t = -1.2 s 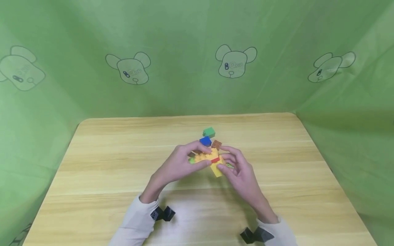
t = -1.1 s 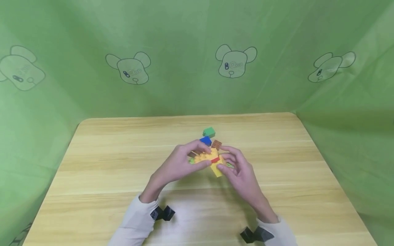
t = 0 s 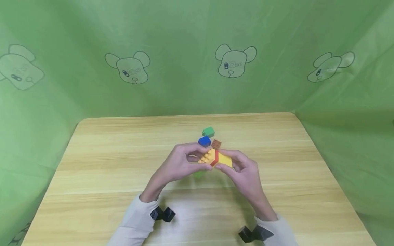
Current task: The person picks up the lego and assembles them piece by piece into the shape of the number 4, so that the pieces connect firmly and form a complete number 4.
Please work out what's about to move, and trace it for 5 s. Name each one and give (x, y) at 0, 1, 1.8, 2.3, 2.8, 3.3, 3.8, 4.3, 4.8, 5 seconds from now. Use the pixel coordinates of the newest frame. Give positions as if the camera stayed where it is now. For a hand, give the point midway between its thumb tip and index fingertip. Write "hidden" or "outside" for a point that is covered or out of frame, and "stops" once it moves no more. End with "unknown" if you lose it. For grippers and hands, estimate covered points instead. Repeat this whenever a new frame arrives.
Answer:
lego assembly of yellow, red, orange and lime bricks: (213, 160) (203, 153) (202, 150) (201, 149) (197, 145) (193, 141) (195, 145) (195, 149) (198, 152) (198, 156)
yellow lego brick: hidden (180, 173) (180, 173) (183, 175) (193, 171) (203, 163) (216, 157) (217, 159) (218, 161) (214, 169)
left hand: (220, 161) (214, 148) (212, 145) (210, 145) (205, 140) (201, 136) (205, 141) (209, 149) (212, 154) (213, 158)
right hand: (228, 159) (226, 151) (187, 171) (190, 174) (200, 168) (213, 160) (221, 155) (220, 156) (219, 159) (216, 165)

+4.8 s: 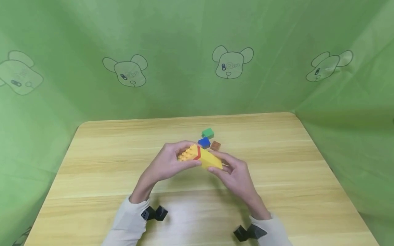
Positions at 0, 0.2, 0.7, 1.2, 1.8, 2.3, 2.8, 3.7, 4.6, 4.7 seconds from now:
lego assembly of yellow, red, orange and lime bricks: (196, 154) (196, 158) (199, 166) (206, 161) (203, 160) (198, 157) (191, 152) stops
yellow lego brick: (215, 163) (211, 171) (207, 186) (211, 187) (206, 185) (202, 179) (196, 175) (192, 177) (188, 176) (189, 175)
left hand: (210, 155) (211, 160) (209, 161) (205, 159) (209, 159) (204, 154) (196, 151) (193, 150) (194, 147) (195, 147)
right hand: (218, 161) (214, 166) (213, 165) (219, 163) (215, 163) (218, 153) (222, 145) (211, 147) (216, 143) (216, 140)

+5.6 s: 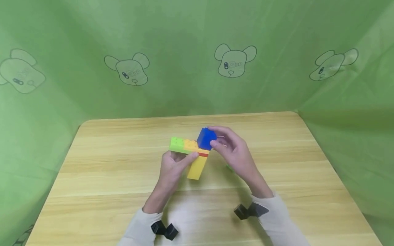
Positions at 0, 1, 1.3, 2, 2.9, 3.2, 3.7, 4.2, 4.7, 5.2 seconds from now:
lego assembly of yellow, red, orange and lime bricks: (196, 152) (198, 154) (199, 154) (193, 150) (193, 151) (195, 152) (199, 155) (200, 156) (202, 157) (205, 157)
yellow lego brick: (195, 174) (190, 178) (191, 179) (188, 175) (189, 175) (191, 178) (194, 180) (193, 181) (196, 181) (199, 181)
blue lego brick: (207, 139) (209, 145) (210, 144) (201, 140) (202, 140) (204, 141) (209, 146) (210, 147) stops
small lime green lego brick: (229, 167) (229, 167) (229, 167) (229, 167) (229, 156) (224, 143) (218, 134) (215, 136) stops
left hand: (206, 149) (208, 152) (209, 152) (201, 147) (202, 147) (204, 149) (208, 152) (210, 154) (211, 154) (213, 155)
right hand: (220, 135) (220, 143) (221, 143) (236, 144) (238, 156) (236, 142) (232, 131) (229, 134) (222, 142) (224, 141)

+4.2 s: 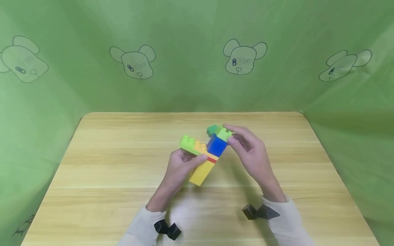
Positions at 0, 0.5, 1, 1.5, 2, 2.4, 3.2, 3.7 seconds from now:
lego assembly of yellow, red, orange and lime bricks: (205, 154) (207, 155) (210, 155) (215, 157) (218, 152) (219, 151) (228, 148) (228, 150)
yellow lego brick: (198, 179) (201, 179) (203, 180) (212, 179) (213, 177) (214, 176) (221, 173) (221, 175)
blue lego brick: (217, 146) (218, 145) (220, 146) (226, 149) (231, 144) (234, 144) (242, 141) (241, 142)
small lime green lego brick: (225, 135) (225, 135) (226, 136) (232, 138) (237, 133) (240, 133) (252, 129) (252, 130)
left hand: (215, 152) (217, 153) (219, 153) (225, 155) (223, 152) (223, 150) (219, 146) (221, 134)
right hand: (236, 133) (229, 141) (231, 140) (235, 143) (241, 140) (244, 141) (253, 137) (252, 138)

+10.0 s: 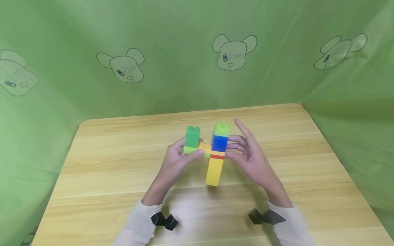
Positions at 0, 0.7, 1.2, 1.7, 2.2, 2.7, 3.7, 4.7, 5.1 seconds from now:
lego assembly of yellow, red, orange and lime bricks: (210, 154) (199, 150) (199, 152) (200, 155) (199, 158) (202, 162) (206, 167) (210, 171) (210, 172)
yellow lego brick: (213, 179) (203, 176) (201, 180) (201, 183) (198, 188) (201, 192) stops
blue lego brick: (219, 143) (207, 138) (208, 140) (210, 144) (210, 147) (213, 152) (218, 158) (222, 163) (223, 164)
small lime green lego brick: (222, 130) (208, 124) (210, 126) (213, 130) (214, 134) (217, 138) (224, 144) (230, 156) (230, 157)
dark green lego brick: (192, 137) (180, 133) (181, 134) (183, 136) (184, 137) (187, 140) (193, 144) (199, 150) (200, 150)
small brown lego brick: (219, 142) (219, 142) (219, 142) hidden hidden hidden (215, 126) (206, 138) (206, 139)
left hand: (212, 146) (200, 140) (199, 141) (200, 142) (200, 142) (202, 145) (208, 149) (214, 157) (214, 158)
right hand: (239, 137) (234, 139) (227, 141) (223, 141) (228, 143) (227, 143) (228, 125) (221, 136) (221, 138)

